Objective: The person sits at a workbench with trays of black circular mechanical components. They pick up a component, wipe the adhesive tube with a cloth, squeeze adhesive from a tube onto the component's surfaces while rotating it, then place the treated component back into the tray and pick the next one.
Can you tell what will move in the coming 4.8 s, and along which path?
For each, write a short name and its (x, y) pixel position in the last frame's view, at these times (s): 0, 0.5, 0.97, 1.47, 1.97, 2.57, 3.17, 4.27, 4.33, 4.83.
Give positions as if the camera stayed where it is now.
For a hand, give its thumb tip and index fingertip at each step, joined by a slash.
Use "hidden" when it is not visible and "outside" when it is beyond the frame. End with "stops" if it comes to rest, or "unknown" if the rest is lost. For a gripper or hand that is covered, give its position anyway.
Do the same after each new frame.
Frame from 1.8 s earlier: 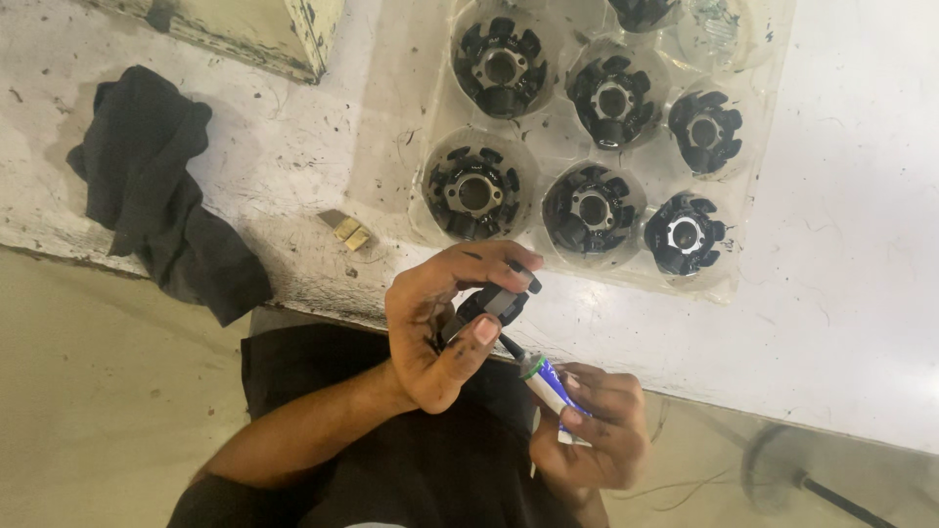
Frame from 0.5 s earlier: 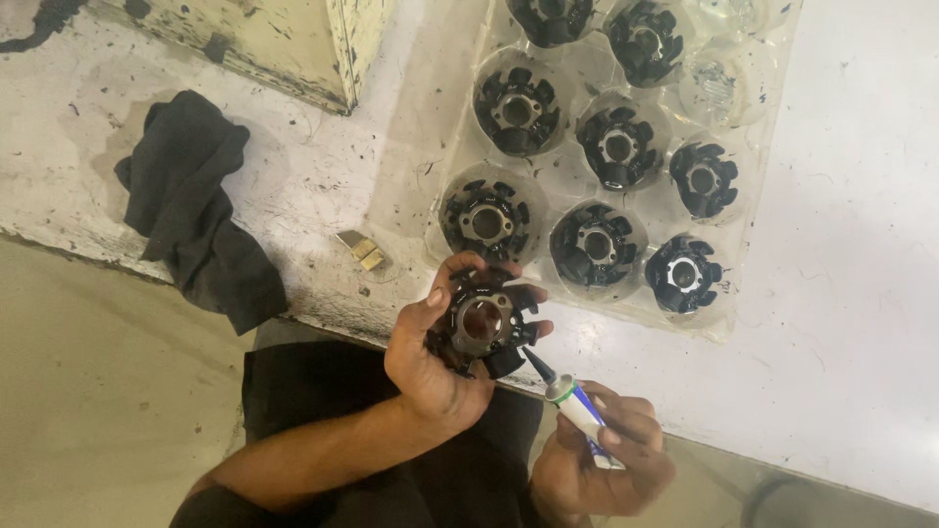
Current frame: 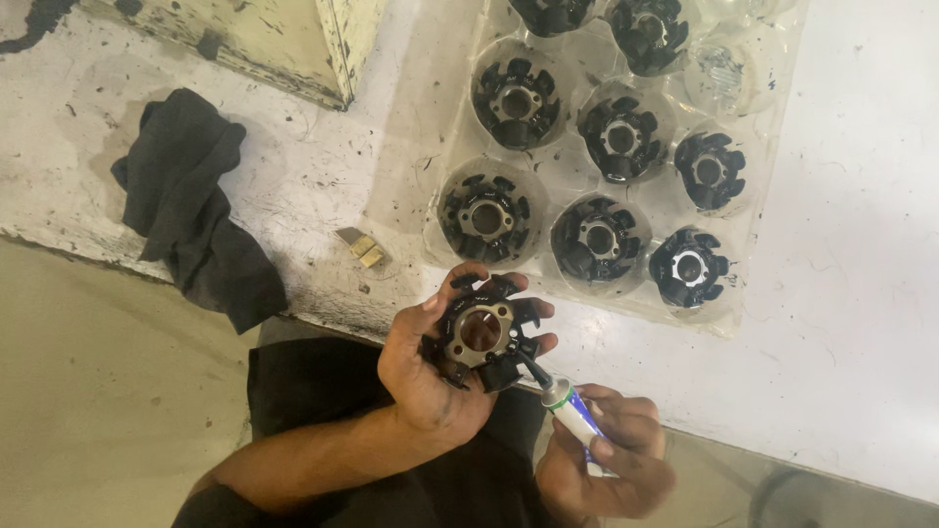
white and blue adhesive tube: (574, 414) (564, 411) (658, 442) (599, 406) (620, 373) (510, 354) (305, 318) (120, 189) stops
black circular stator component: (480, 331) (474, 326) (487, 295) (690, 53) (707, 56) (731, 60) stops
clear plastic tray of black components: (621, 141) (621, 141) (621, 141) (621, 141) (621, 141) (621, 141) (621, 141) (621, 141) (621, 141) (617, 107)
left hand: (429, 298)/(485, 271) (424, 290)/(483, 269) (472, 235)/(517, 233) outside/(715, 6) unknown
right hand: (563, 405)/(608, 435) (550, 400)/(593, 429) (653, 446)/(686, 470) (585, 410)/(624, 417) (604, 392)/(636, 371) (513, 386)/(534, 347) (440, 386)/(453, 343) (771, 146)/(792, 134) (798, 88)/(809, 72) outside

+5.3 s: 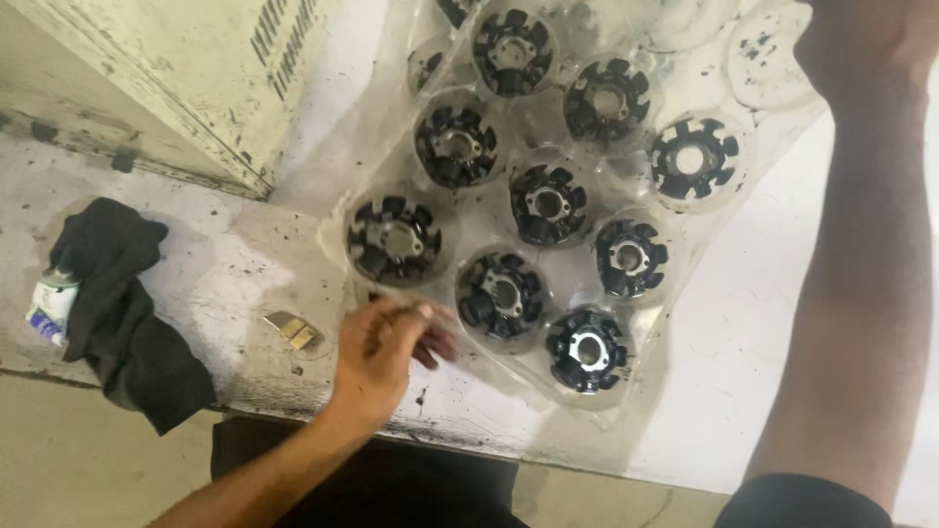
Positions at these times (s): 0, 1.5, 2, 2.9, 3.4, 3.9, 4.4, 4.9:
white and blue adhesive tube: (53, 305) (53, 305) (85, 275) (291, 273) (203, 292) (220, 324) (268, 312) (293, 349)
dark grey cloth: (122, 305) (122, 305) (122, 305) (175, 266) (166, 281) (161, 333) (151, 366) (188, 356)
black circular stator component: (693, 158) (761, 353) stops
clear plastic tray of black components: (572, 169) (746, 356) stops
left hand: (428, 311)/(448, 320) (343, 327)/(354, 284) (111, 283)/(72, 256) (119, 250)/(112, 231) (136, 290)/(70, 265) (113, 339)/(104, 308) (95, 377)/(77, 362) (144, 372)/(144, 343)
right hand: (823, 17)/outside (638, 266)/(665, 247) (190, 339)/(178, 296) (274, 289)/(274, 264) (174, 315)/(187, 286) (210, 355)/(214, 313) (278, 319)/(270, 300) (295, 386)/(282, 362)

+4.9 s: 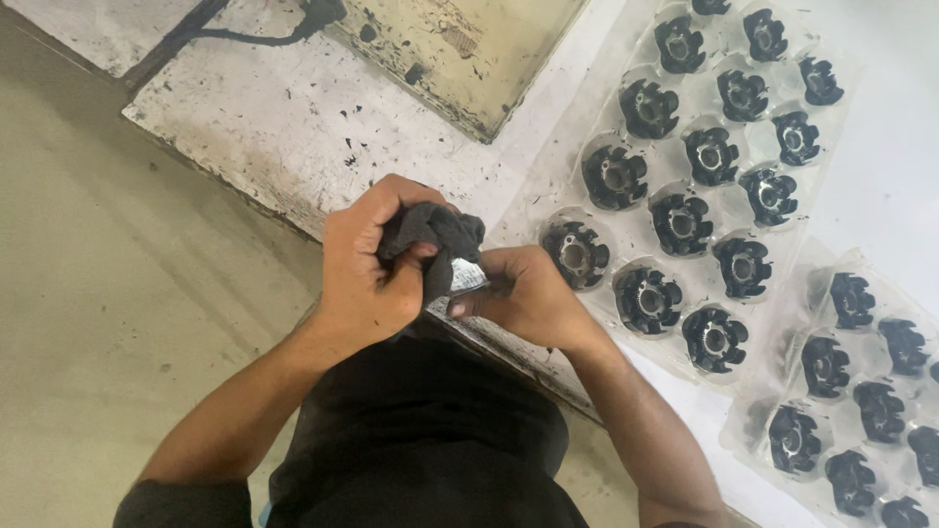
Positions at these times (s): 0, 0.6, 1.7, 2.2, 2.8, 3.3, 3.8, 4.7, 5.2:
white and blue adhesive tube: (465, 274) (455, 288) (470, 287) (473, 286) (481, 300) (495, 301) (480, 310) (500, 316) (488, 325)
dark grey cloth: (431, 241) (428, 254) (436, 258) (440, 255) (458, 250) (470, 263) (456, 252) (473, 281) (469, 274)
left hand: (409, 239)/(440, 213) (415, 235)/(434, 219) (428, 233)/(439, 227) (425, 241)/(439, 228) (441, 245)/(461, 227) (449, 256)/(471, 235) (442, 240)/(457, 229) (459, 274)/(474, 254) (464, 246)/(475, 242)
right hand: (457, 305)/(449, 282) (453, 315)/(440, 297) (478, 290)/(462, 312) (469, 306)/(460, 303) (491, 329)/(478, 329) (488, 328)/(485, 340) (477, 345)/(467, 333) (483, 339)/(474, 323) (490, 360)/(508, 340)

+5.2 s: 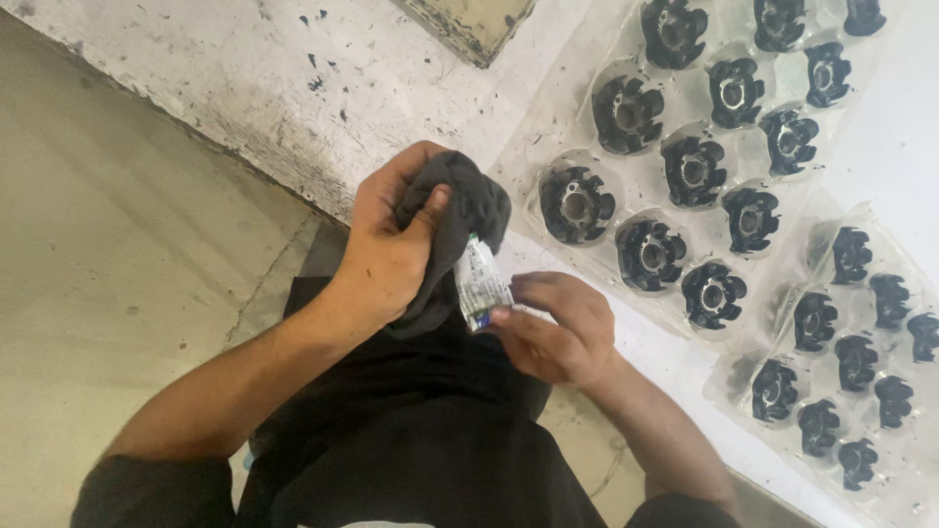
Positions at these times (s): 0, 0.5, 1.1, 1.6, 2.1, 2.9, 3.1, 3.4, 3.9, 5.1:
white and blue adhesive tube: (481, 283) (489, 331) (489, 358) (503, 308) (501, 285) (542, 250) (569, 271) (642, 323) (640, 330) (605, 358)
dark grey cloth: (458, 220) (468, 269) (432, 292) (443, 273) (429, 257) (339, 57) (311, 79) stops
black circular stator component: (575, 204) (575, 204) (575, 204) (575, 204) (575, 204) (575, 204) (575, 204) (569, 209) (569, 262) (573, 275)
left hand: (454, 189)/(467, 184) (465, 239)/(480, 223) (425, 273)/(437, 261) (432, 264)/(444, 248) (407, 251)/(429, 221) (337, 36)/outside (449, 135)/(489, 97) (559, 253)/(548, 219) (546, 328)/(545, 208) (589, 295)/(609, 246)
right hand: (481, 318)/(502, 298) (473, 424)/(465, 369) (501, 407)/(503, 333) (496, 307)/(527, 291) (508, 287)/(523, 289) (556, 263)/(548, 236) (583, 289)/(578, 258) (647, 344)/(653, 315) (642, 349)/(649, 321) (602, 354)/(632, 365)

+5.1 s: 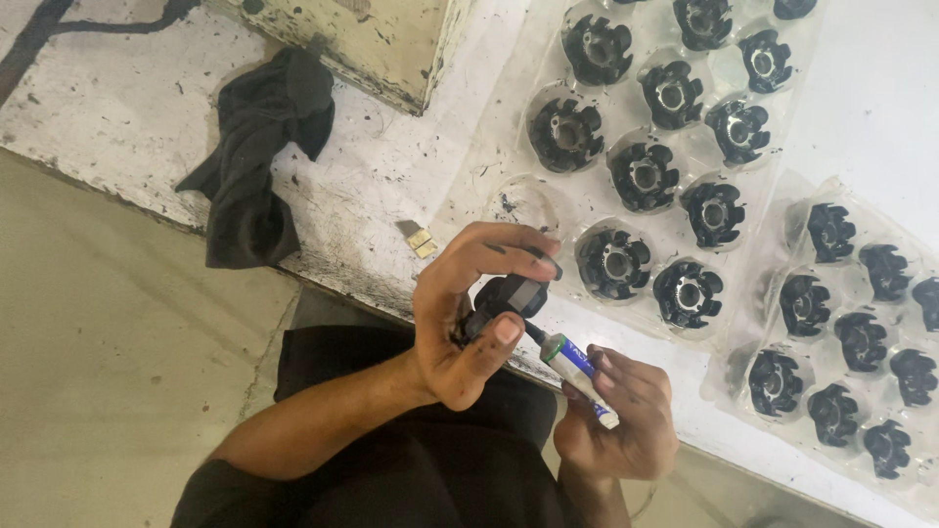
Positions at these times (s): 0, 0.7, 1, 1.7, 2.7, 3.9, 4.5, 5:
white and blue adhesive tube: (577, 371) (581, 374) (593, 361) (582, 364) (604, 343) (653, 356) (598, 407) (586, 402)
black circular stator component: (503, 301) (500, 298) (486, 285) (480, 287) (485, 226) (527, 225) stops
black circular stator component: (565, 133) (565, 133) (565, 133) (565, 133) (565, 133) (571, 286) (550, 311) (547, 301)
left hand: (518, 318)/(538, 267) (508, 311)/(527, 263) (433, 264)/(480, 232) (430, 258)/(482, 235) (457, 183)/(499, 181) (532, 313)/(547, 229) (539, 343)/(561, 279) (540, 317)/(563, 278)
right hand: (575, 368)/(602, 375) (579, 366)/(609, 378) (596, 362)/(623, 368) (578, 361)/(612, 371) (599, 350)/(629, 349) (655, 374)/(671, 355) (598, 406)/(624, 413) (585, 388)/(610, 407)

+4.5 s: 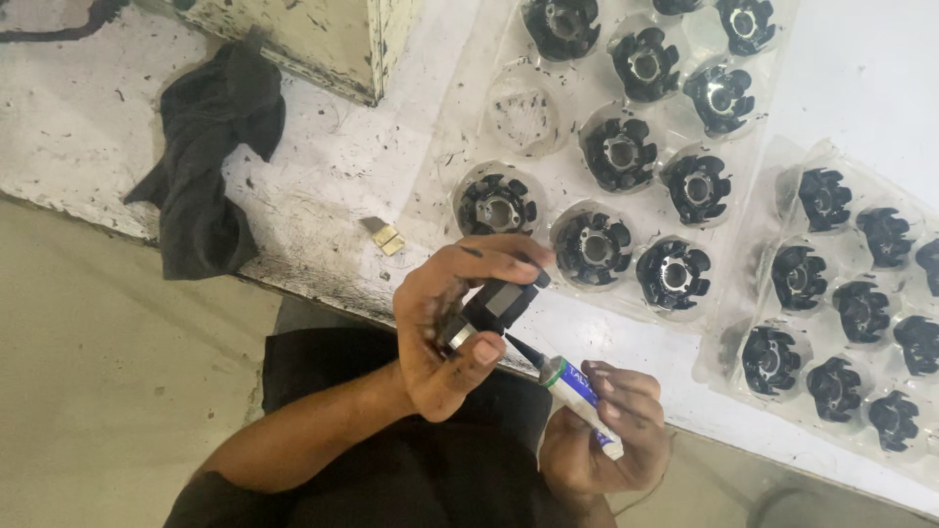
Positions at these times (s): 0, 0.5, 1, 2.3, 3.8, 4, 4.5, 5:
white and blue adhesive tube: (578, 397) (567, 392) (569, 389) (574, 371) (687, 397) (647, 394) (580, 402) (568, 401)
black circular stator component: (491, 305) (498, 294) (495, 287) (482, 289) (527, 114) stops
black circular stator component: (619, 153) (619, 153) (619, 153) (619, 153) (579, 281) (534, 274) (505, 287) (511, 293)
left hand: (494, 338)/(519, 268) (498, 309)/(526, 265) (493, 296)/(517, 256) (429, 254)/(500, 239) (570, 322)/(535, 304) (506, 348)/(495, 215) (481, 301)/(515, 269) (496, 312)/(530, 283)
right hand: (577, 396)/(606, 402) (566, 378)/(591, 396) (566, 377)/(590, 399) (572, 366)/(601, 377) (673, 400)/(715, 408) (630, 399)/(672, 403) (577, 405)/(611, 407) (559, 384)/(593, 407)

